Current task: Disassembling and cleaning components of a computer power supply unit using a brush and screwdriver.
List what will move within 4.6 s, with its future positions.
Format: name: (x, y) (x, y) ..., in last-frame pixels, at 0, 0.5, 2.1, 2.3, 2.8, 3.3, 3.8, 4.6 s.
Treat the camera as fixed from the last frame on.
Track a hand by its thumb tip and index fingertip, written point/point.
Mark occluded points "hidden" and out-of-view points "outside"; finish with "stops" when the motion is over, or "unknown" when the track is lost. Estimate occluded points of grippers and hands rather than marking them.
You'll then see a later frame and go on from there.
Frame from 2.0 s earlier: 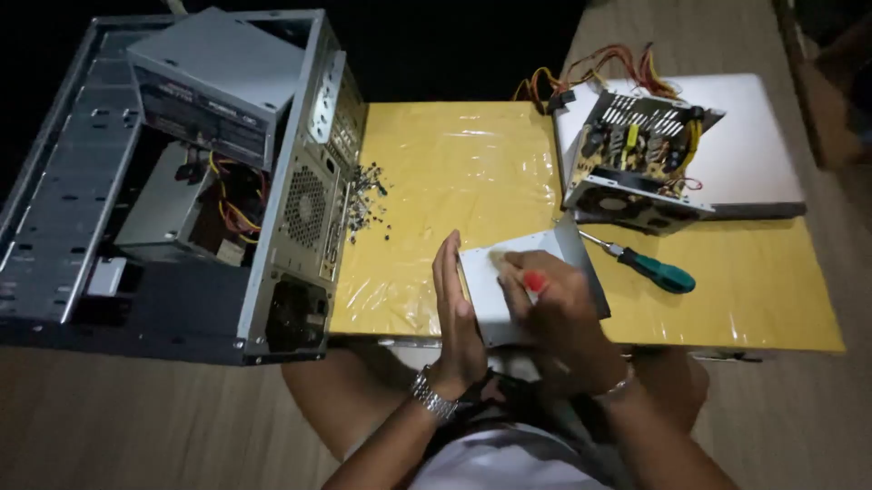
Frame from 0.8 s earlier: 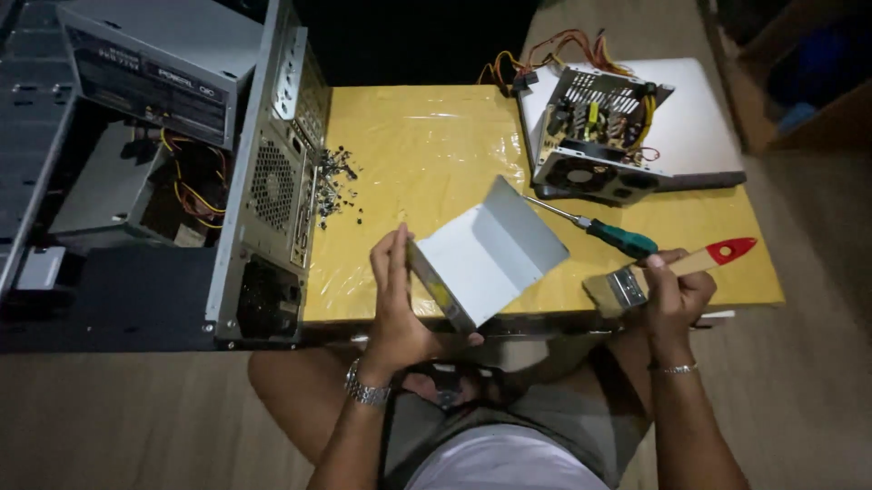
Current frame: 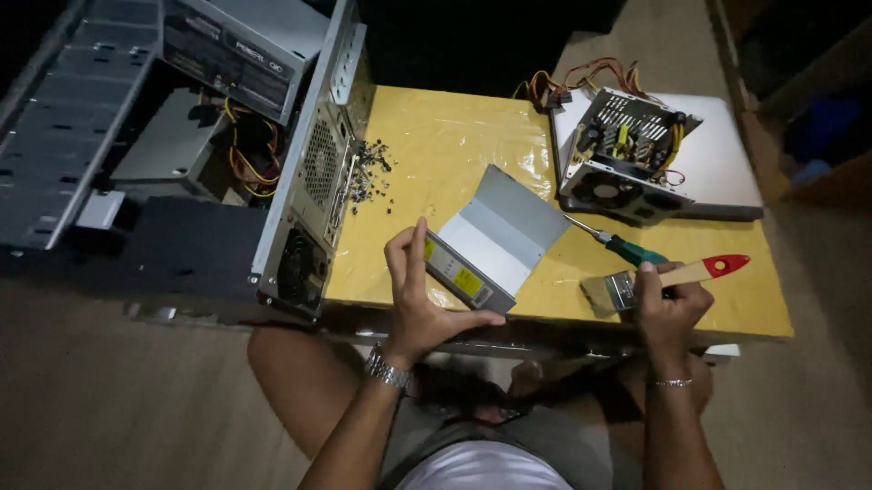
grey metal power supply cover: (490, 242) (509, 248) (493, 243) (487, 239) (483, 236) (497, 261) (486, 263) (482, 265)
wooden paintbrush with red tip: (664, 280) (671, 291) (611, 304) (629, 244) (638, 323) (600, 247) (619, 268) (601, 280)
left hand: (505, 321)/(424, 220) (485, 288)/(450, 238) (493, 263)/(525, 245) (488, 257)/(521, 235) (426, 242)/(471, 218) (508, 357)/(515, 278) (456, 288)/(475, 267) (468, 295)/(466, 261)
right hand: (649, 262)/(647, 276) (653, 272)/(651, 285) (636, 303)/(596, 260) (600, 310)/(626, 303) (550, 338)/(558, 321) (570, 264)/(557, 256) (556, 278)/(548, 269) (549, 285)/(547, 272)

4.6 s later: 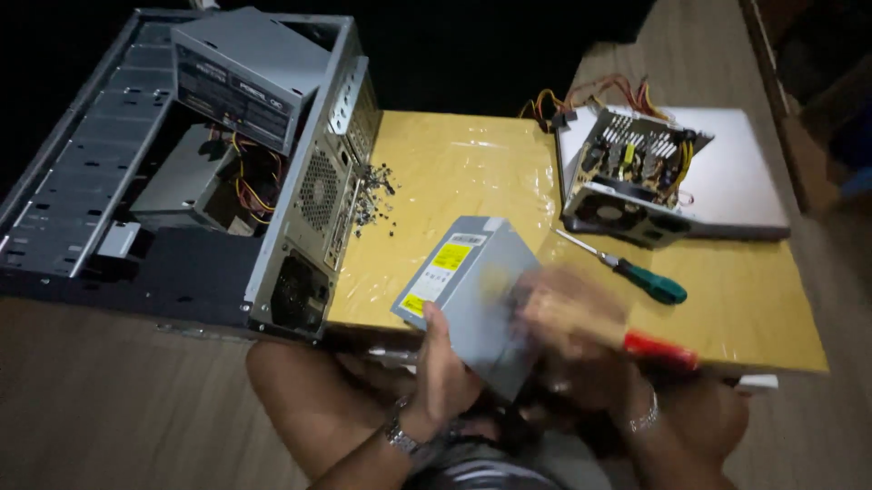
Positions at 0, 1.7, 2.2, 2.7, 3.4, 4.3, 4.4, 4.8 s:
grey metal power supply cover: (474, 297) (485, 286) (481, 283) (477, 278) (475, 153) (471, 160) stops
wooden paintbrush with red tip: (583, 321) (666, 321) (596, 400) (574, 421) (628, 325) (666, 300) (687, 311) (687, 338)
green-handled screwdriver: (628, 269) (628, 269) (628, 269) (628, 269) (628, 269) (628, 269) (628, 269) (627, 306)
left hand: (459, 326)/(458, 292) (486, 321)/(505, 320) (453, 316)/(468, 305) (472, 332)/(494, 309) (483, 173)/(481, 173) (634, 238)/(670, 189) (642, 225)/(672, 190) (624, 243)/(663, 205)
right hand: (531, 324)/(529, 311) (595, 315)/(602, 296) (546, 374)/(545, 351) (531, 394)/(536, 366) (587, 314)/(595, 306) (631, 302)/(630, 300) (645, 312)/(639, 295) (641, 341)/(636, 303)

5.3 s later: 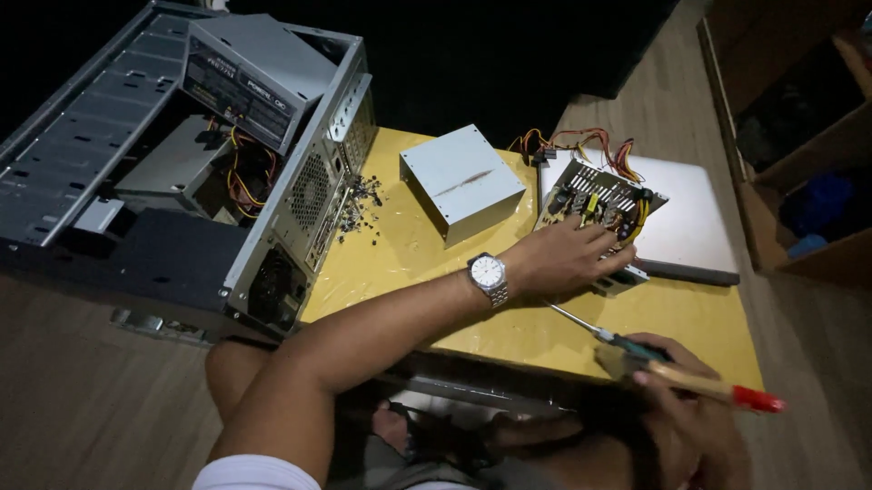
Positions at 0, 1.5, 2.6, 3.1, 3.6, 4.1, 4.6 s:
wooden paintbrush with red tip: (684, 380) (741, 303) (544, 253) (518, 267) (522, 290) (547, 262) (514, 267)
open power supply with circuit board and wires: (597, 218) (521, 253) (509, 255) (508, 249) (505, 253) (508, 261) (512, 265)
green-handled screwdriver: (620, 342) (678, 293) stops
left hand: (593, 269)/(630, 245) (544, 333)/(470, 237) (487, 337)/(483, 232) (490, 336)/(479, 229) (484, 326)/(466, 216) (509, 347)/(476, 231) (507, 343)/(472, 245)
right hand: (639, 380)/(634, 342) (734, 295)/(731, 298) (525, 257)/(525, 248) (504, 294)/(500, 264) (514, 302)/(514, 284) (533, 257)/(542, 265) (507, 274)/(515, 264)

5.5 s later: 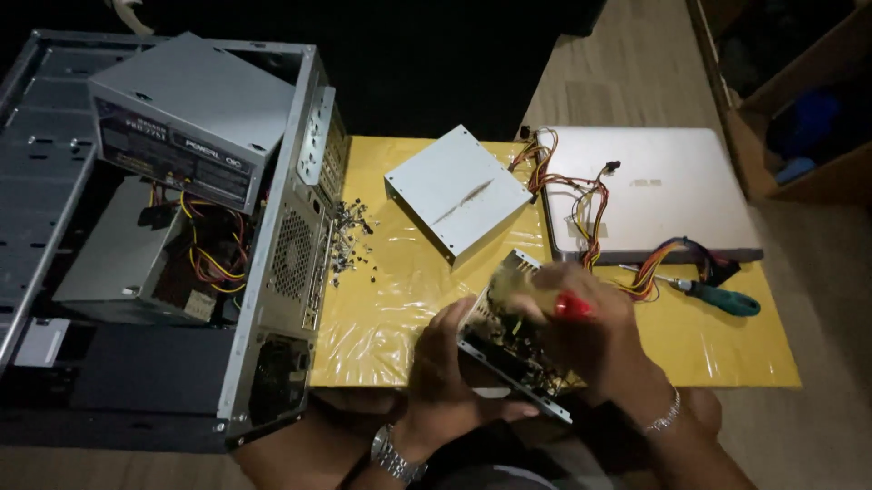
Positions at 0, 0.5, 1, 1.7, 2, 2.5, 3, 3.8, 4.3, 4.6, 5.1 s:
wooden paintbrush with red tip: (541, 297) (507, 317) (550, 315) (608, 333) (629, 328) (629, 322) (634, 328) (706, 345) (726, 323) (700, 329) (677, 325)
open power supply with circuit board and wires: (529, 333) (539, 337) (530, 332) (545, 321) (575, 327) (597, 331) (591, 331) (605, 327) (611, 333) (594, 331) (562, 328)
left hand: (537, 414)/(467, 304) (542, 414)/(471, 305) (535, 401)/(481, 329) (549, 392)/(501, 338) (585, 397)/(537, 369) (594, 407)/(593, 296) (601, 405)/(581, 289) (607, 401)/(585, 284) (616, 402)/(593, 284) (582, 409)/(580, 313) (583, 380)/(537, 312)
right hand: (513, 318)/(531, 296) (493, 315)/(507, 315) (534, 346)/(542, 331) (603, 325)/(613, 337) (618, 326)/(619, 328) (607, 327)/(624, 336) (616, 322)/(632, 339) (669, 331)/(667, 341) (691, 318)/(694, 318) (695, 331)/(709, 312) (708, 310)/(726, 302)

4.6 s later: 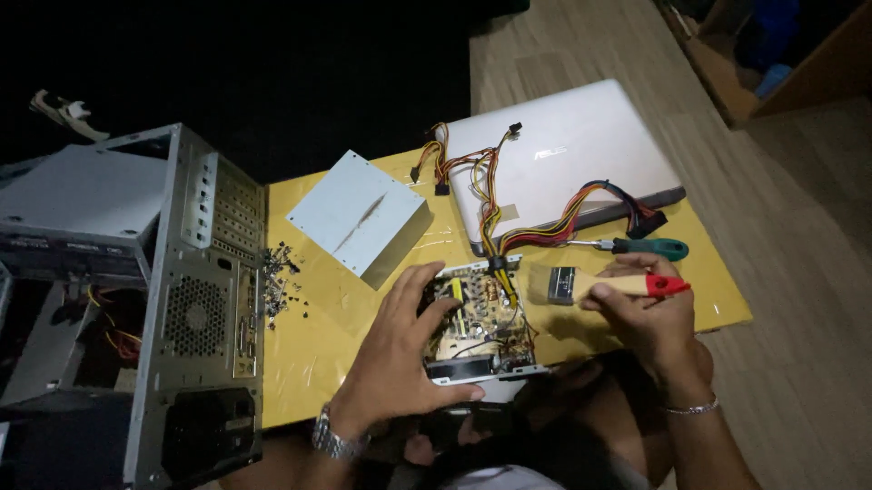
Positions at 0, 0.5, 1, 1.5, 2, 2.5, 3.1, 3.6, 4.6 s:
wooden paintbrush with red tip: (608, 286) (588, 288) stops
open power supply with circuit board and wires: (480, 318) (450, 323) (434, 290) (431, 291) (436, 295) (431, 291) (433, 292) (443, 294) (444, 295)
green-handled screwdriver: (629, 246) (629, 246) (643, 271) (576, 363) (578, 374) (582, 377) (584, 371) stops
left hand: (481, 397)/(463, 304) (482, 368)/(422, 314) (455, 328)/(454, 298) (461, 317)/(473, 293) (466, 324)/(477, 300) (487, 337)/(493, 314) (495, 332)/(494, 312) (497, 340)/(499, 313) (497, 338)/(499, 314)
right hand: (602, 289)/(617, 266) (614, 265)/(628, 251) (649, 290)/(657, 272) (586, 407)/(585, 372) (587, 410)/(590, 377) (606, 403)/(595, 392) (597, 397)/(596, 371) (600, 408)/(614, 378) (610, 404)/(614, 373)

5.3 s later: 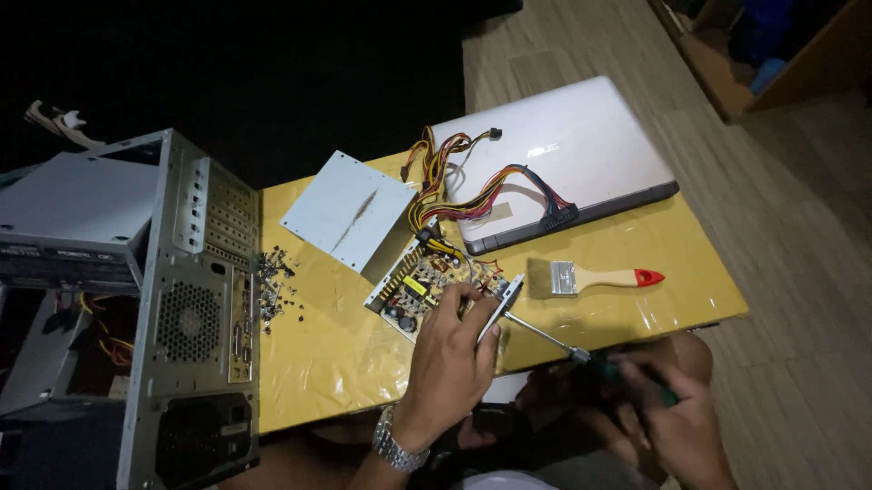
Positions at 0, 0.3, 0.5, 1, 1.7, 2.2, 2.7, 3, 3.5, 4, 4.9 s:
green-handled screwdriver: (591, 361) (591, 361) (591, 362) (590, 345) (590, 360) (592, 362) (596, 365) (591, 373) (595, 349) (599, 342) (604, 340)
left hand: (494, 328)/(498, 300) (495, 328)/(498, 303) (497, 328)/(497, 301) (485, 311)/(489, 294) (489, 329)/(495, 302) (501, 328)/(501, 300) (506, 325)/(500, 301) (511, 332)/(505, 315) (354, 344)/(351, 328) (397, 320)/(375, 307) (532, 306)/(532, 278)
right hand: (629, 372)/(615, 363) (627, 381)/(618, 365) (635, 368)/(615, 360) (620, 370)/(623, 349) (618, 386)/(607, 359) (609, 392)/(608, 357) (609, 393)/(613, 369) (617, 402)/(615, 378) (622, 373)/(621, 354) (621, 365)/(620, 349) (627, 359)/(625, 344)

